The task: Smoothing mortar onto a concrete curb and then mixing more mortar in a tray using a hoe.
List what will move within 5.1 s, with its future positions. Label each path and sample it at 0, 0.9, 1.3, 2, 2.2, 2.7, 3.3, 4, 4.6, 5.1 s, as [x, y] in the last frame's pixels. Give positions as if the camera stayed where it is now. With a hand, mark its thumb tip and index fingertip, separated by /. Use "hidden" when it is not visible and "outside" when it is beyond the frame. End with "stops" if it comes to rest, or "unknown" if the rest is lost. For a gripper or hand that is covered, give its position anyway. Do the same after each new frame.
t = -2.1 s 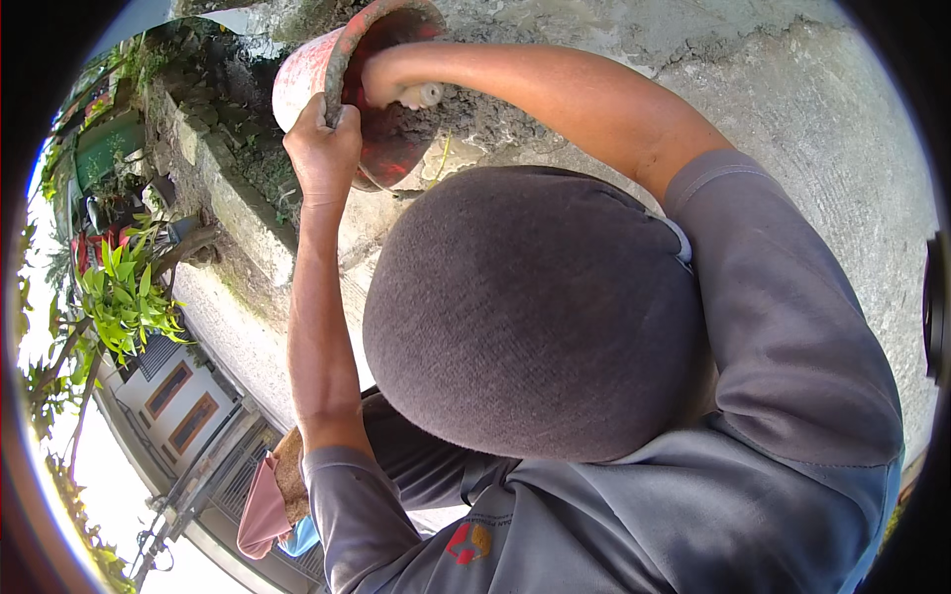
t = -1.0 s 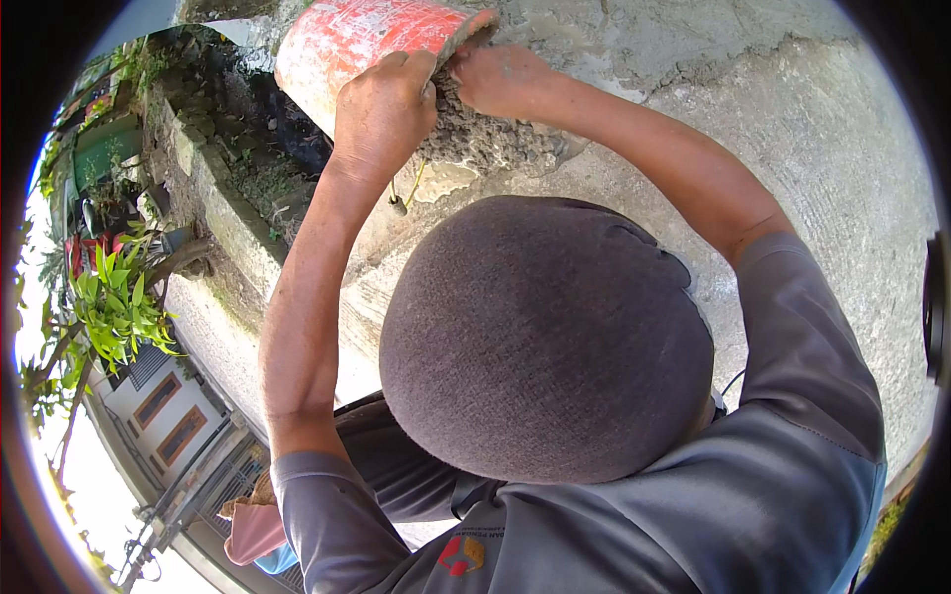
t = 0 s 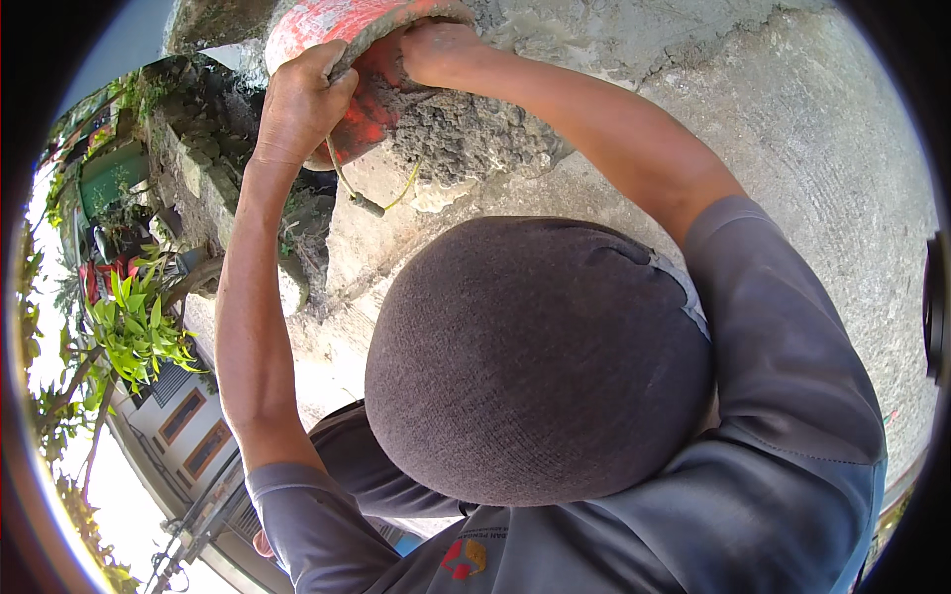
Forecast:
red plastic bucket: [364, 71] [363, 73] [329, 91] [348, 12] [350, 35] [145, 213] [291, 268] [373, 374] stops
wooden-handled trowel: hidden [444, 91] [431, 109] [419, 112] [435, 106] [376, 73] [481, 95] [466, 85] [552, 155] [606, 75]
left hand: [347, 69]/[339, 45] [338, 46]/[332, 19] [292, 46]/[285, 23] [312, 28]/[303, 27] [324, 59]/[313, 45] [199, 221]/[192, 222] [315, 288]/[313, 288] [333, 434]/[336, 437] [338, 423]/[335, 432] [246, 317]/[234, 317]
right hand: [410, 61]/[418, 54] [479, 115]/[497, 107] [477, 126]/[487, 113] [363, 80]/[378, 68] [368, 93]/[383, 86] [443, 111]/[445, 81] [528, 139]/[532, 112] [516, 90]/[512, 75] [605, 178]/[608, 153] [640, 118]/[654, 101]

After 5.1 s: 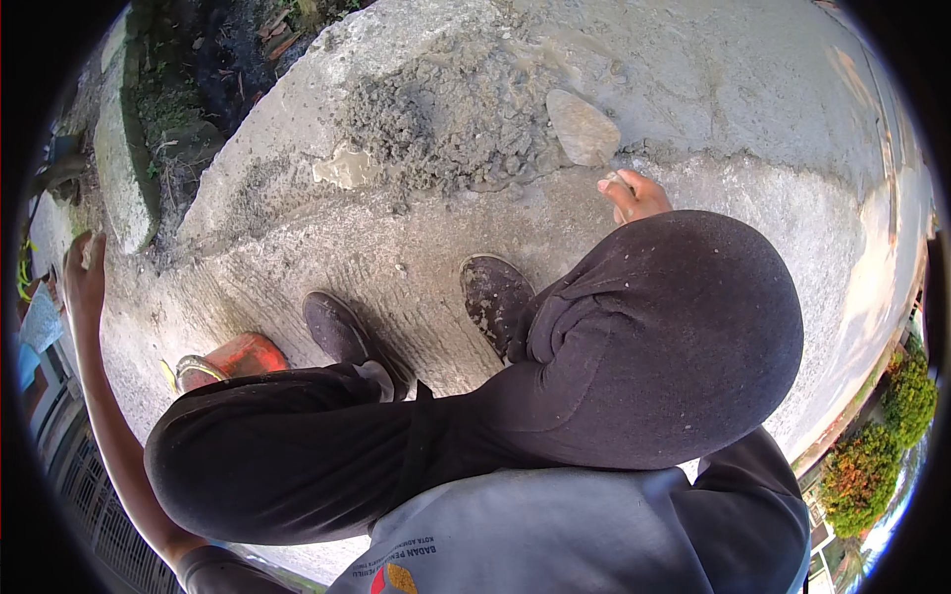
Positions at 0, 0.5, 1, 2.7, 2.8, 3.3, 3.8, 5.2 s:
wooden-handled trowel: [590, 137] [528, 132] [402, 114] [550, 147] [520, 178] [510, 155] [511, 123] [560, 125]
left hand: [98, 238]/[85, 233] [183, 113]/[165, 125] [178, 135]/[165, 145] [195, 131]/[183, 135] stops
right hand: [603, 185]/[612, 174] [547, 179]/[566, 158] [411, 156]/[428, 142] [562, 211]/[575, 188] [568, 213]/[581, 189] [535, 215]/[546, 188] [543, 184]/[558, 161] [569, 177]/[579, 164]

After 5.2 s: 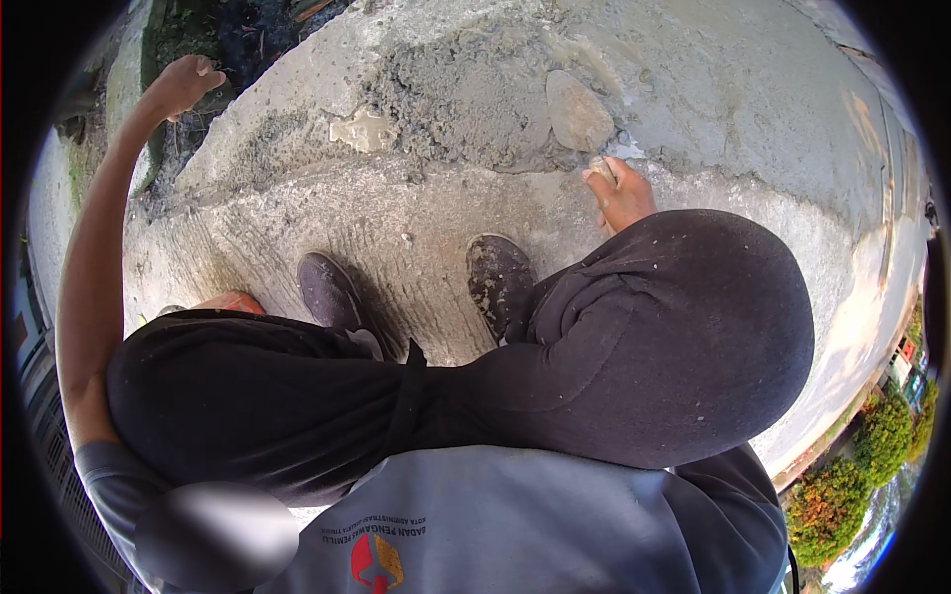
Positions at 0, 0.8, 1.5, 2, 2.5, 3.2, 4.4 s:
wooden-handled trowel: [584, 120] [568, 65] [611, 74] [624, 99] [601, 141] [573, 108] [494, 127]
left hand: [222, 70]/[208, 74] [230, 78]/[217, 80] [234, 70]/[217, 74] [248, 60]/[233, 62] [245, 66]/[229, 69] [241, 73]/[226, 75] [226, 79]/[212, 80]
right hand: [587, 171]/[597, 160] [577, 108]/[592, 114] [613, 110]/[624, 129] [623, 148]/[642, 145] [597, 198]/[614, 184] [580, 149]/[594, 150] [507, 158]/[526, 158]

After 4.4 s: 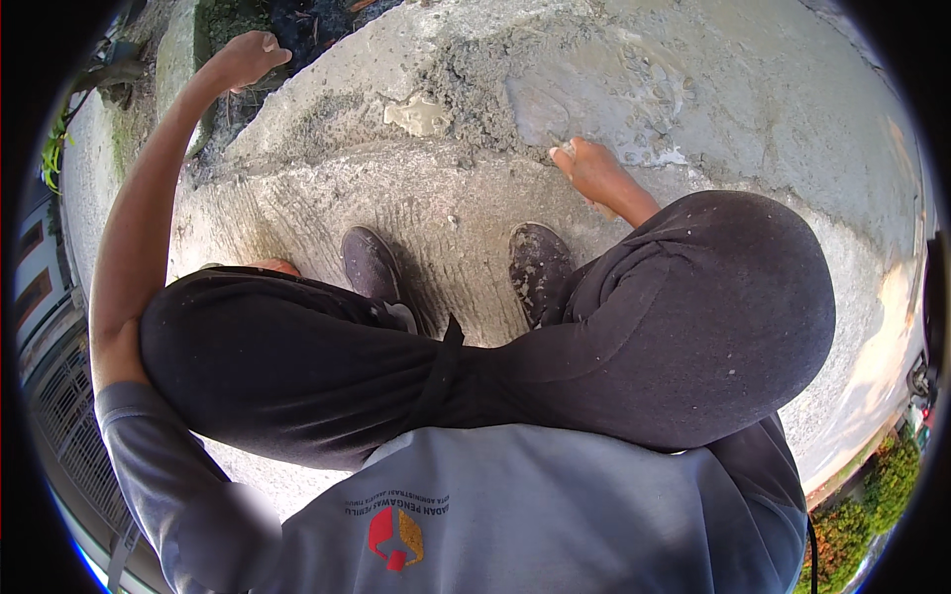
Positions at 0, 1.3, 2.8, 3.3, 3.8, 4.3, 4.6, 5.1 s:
wooden-handled trowel: [544, 120] [633, 148] [731, 102] [695, 85] [662, 64] [641, 68] [540, 76] [571, 71]
left hand: [285, 53]/[270, 54] [301, 51]/[286, 55] stops
right hand: [555, 150]/[573, 153] [630, 177]/[648, 183] [709, 125]/[712, 140] [675, 110]/[680, 120] [630, 114]/[644, 111] [611, 124]/[621, 112] [543, 134]/[558, 106] [553, 124]/[569, 105]

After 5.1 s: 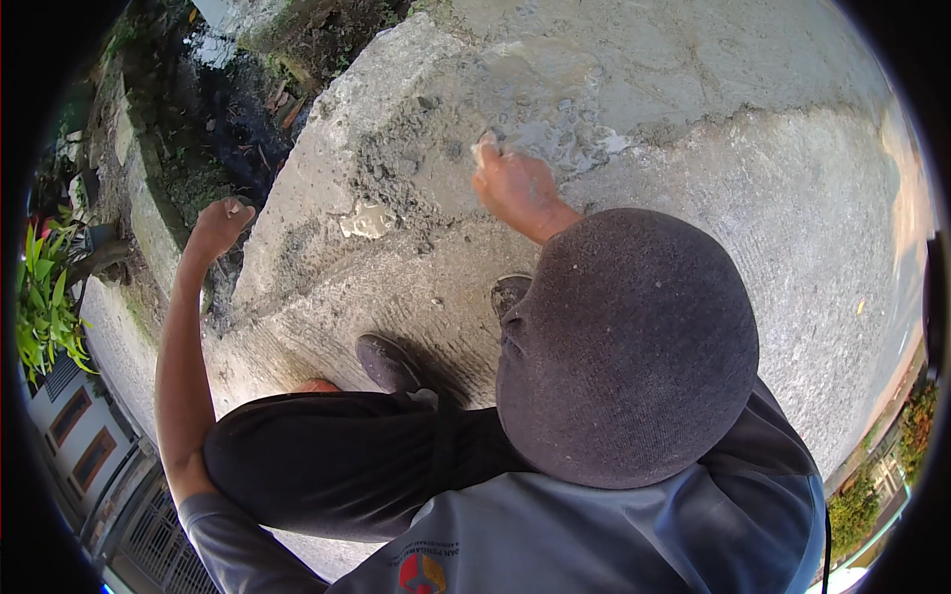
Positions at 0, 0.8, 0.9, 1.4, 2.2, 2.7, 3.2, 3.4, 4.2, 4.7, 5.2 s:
wooden-handled trowel: [478, 116] [454, 145] [433, 164] [485, 150] [534, 115] [603, 125] [540, 138] [472, 158] [467, 154] [397, 149] [445, 42]
left hand: [251, 207]/[240, 214] [253, 205]/[242, 214] [253, 202]/[242, 211] [253, 198]/[242, 207] [247, 210]/[235, 216] [245, 209]/[234, 216] [247, 202]/[235, 208] [242, 204]/[232, 210] [240, 209]/[229, 216] [221, 247]/[212, 251] [421, 331]/[404, 289]
right hand: [486, 176]/[494, 149] [482, 206]/[486, 176] [472, 222]/[471, 191] [506, 213]/[514, 181] [536, 183]/[550, 158] [576, 195]/[596, 176] [540, 211]/[557, 182] [500, 221]/[511, 186] [477, 223]/[491, 191] [448, 184]/[450, 150] [501, 65]/[500, 42]

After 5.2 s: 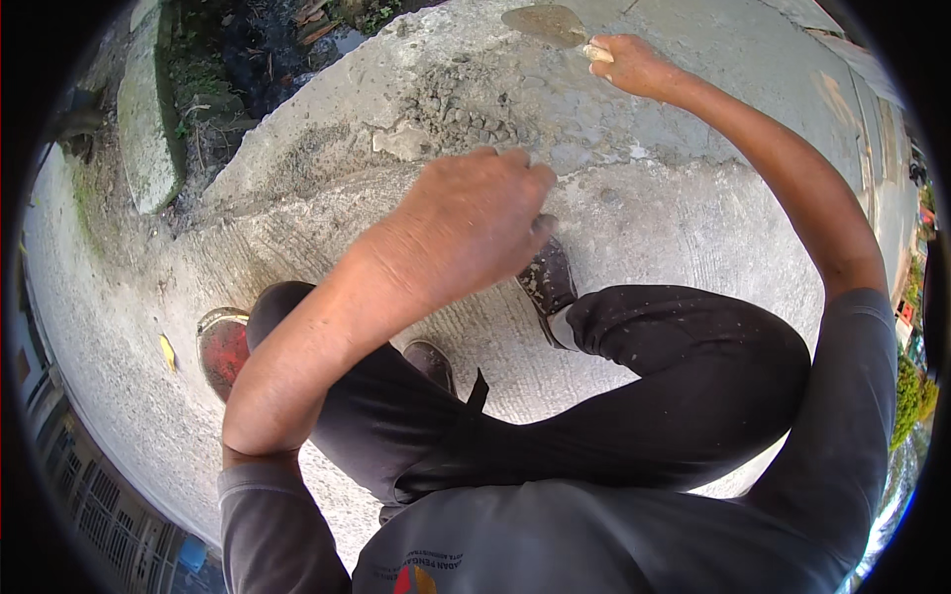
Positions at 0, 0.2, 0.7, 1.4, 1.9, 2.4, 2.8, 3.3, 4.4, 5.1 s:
wooden-handled trowel: [551, 28] [565, 40] [521, 86] [541, 135] [478, 119] [520, 84] [500, 67] [447, 65] [453, 166] [646, 161]
left hand: [538, 222]/[521, 187] [529, 269]/[517, 252] [503, 269]/[488, 261] [535, 265]/[537, 251] [510, 245]/[504, 230] [523, 264]/[512, 255] [517, 261]/[512, 249] [516, 258]/[510, 246] [522, 264]/[525, 248] [534, 291]/[536, 282]
right hand: [589, 64]/[589, 48] [574, 86]/[583, 77] [519, 140]/[533, 127] [489, 179]/[502, 172] [502, 164]/[510, 163] [518, 126]/[534, 118] [487, 111]/[501, 108] [477, 105]/[487, 100] [502, 197]/[515, 178] [618, 177]/[621, 186]

